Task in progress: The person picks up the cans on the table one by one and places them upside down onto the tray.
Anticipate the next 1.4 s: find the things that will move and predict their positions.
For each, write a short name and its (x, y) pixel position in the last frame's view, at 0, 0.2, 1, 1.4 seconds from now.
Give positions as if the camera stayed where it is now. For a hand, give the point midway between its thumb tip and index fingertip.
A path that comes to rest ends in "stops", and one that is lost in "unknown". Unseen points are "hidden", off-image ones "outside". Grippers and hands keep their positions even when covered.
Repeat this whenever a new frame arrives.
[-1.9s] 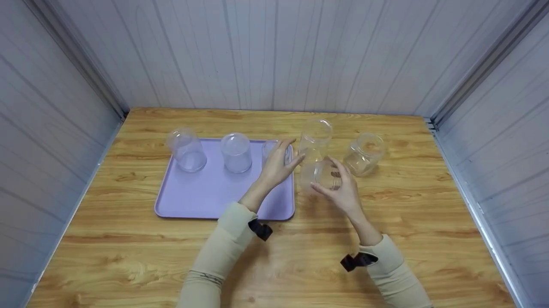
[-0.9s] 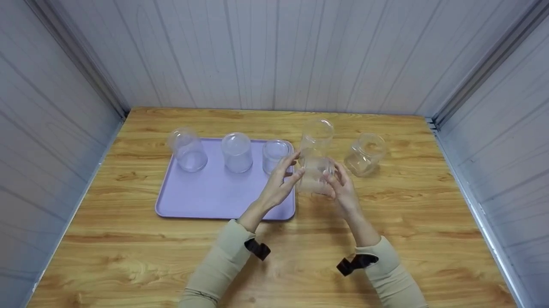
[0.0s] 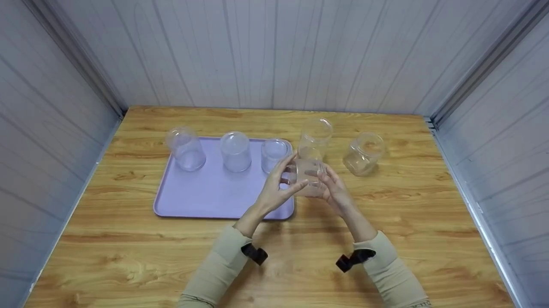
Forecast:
short clear plastic can: (307, 177) (305, 178) (289, 181) (278, 182)
left hand: (297, 166) (296, 167) (283, 170) (275, 172)
right hand: (313, 165) (311, 167) (312, 160) (321, 151)

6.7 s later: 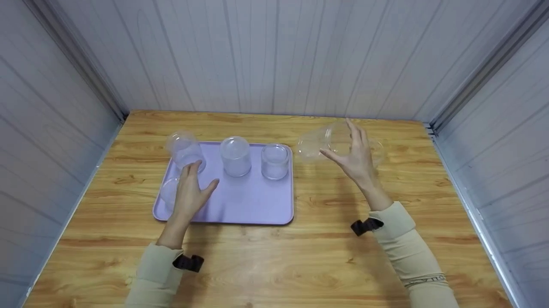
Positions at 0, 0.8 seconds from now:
tall clear plastic can: (328, 142) (319, 155)
left hand: (206, 170) (230, 174)
right hand: (331, 133) (336, 149)

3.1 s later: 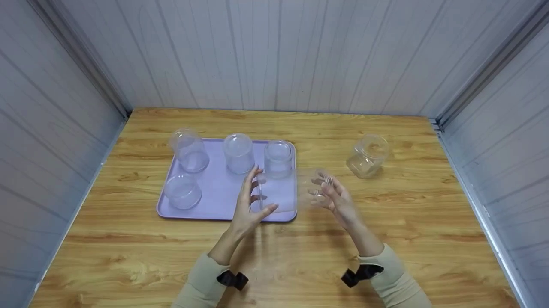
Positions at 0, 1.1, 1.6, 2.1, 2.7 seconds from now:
tall clear plastic can: (293, 190) (275, 191) (260, 190) (248, 189) (237, 189)
left hand: (263, 183) (255, 180) (248, 178) (240, 176) (235, 173)
right hand: (317, 175) (320, 180) (333, 172) (346, 159) (356, 146)

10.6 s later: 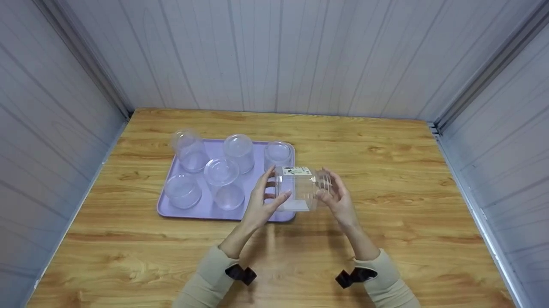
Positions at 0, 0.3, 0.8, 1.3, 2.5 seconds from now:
square clear jar with label: (301, 188) (297, 188) (287, 184) (278, 186) (273, 190)
right hand: (317, 179) (314, 181) (311, 188) (313, 191) (325, 180)

